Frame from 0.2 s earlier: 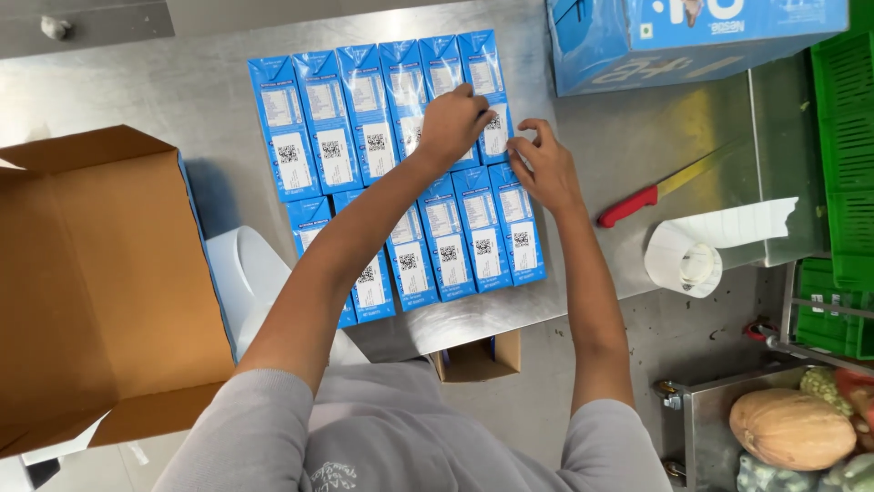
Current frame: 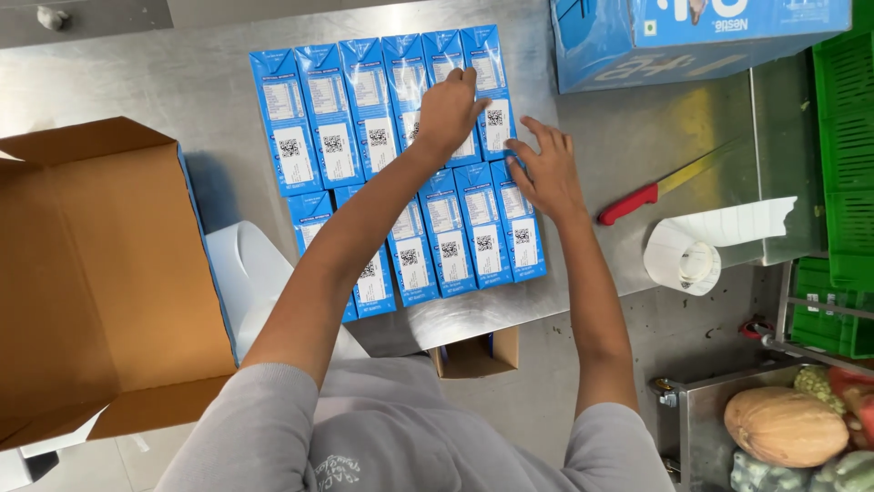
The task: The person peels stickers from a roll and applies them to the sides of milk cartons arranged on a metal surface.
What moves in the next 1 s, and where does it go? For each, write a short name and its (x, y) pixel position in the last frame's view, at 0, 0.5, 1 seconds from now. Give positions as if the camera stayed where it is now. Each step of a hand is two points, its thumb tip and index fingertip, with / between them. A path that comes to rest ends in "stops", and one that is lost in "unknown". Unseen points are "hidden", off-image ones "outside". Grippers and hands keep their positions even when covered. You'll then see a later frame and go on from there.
white sticker strip with QR labels: (254, 280) (254, 280) (298, 308)
left hand: (485, 103)/(469, 86) (344, 311)/(335, 300) (305, 371)/(310, 352)
right hand: (511, 161)/(508, 145) (457, 151)/(489, 125) (299, 279)/(341, 255)

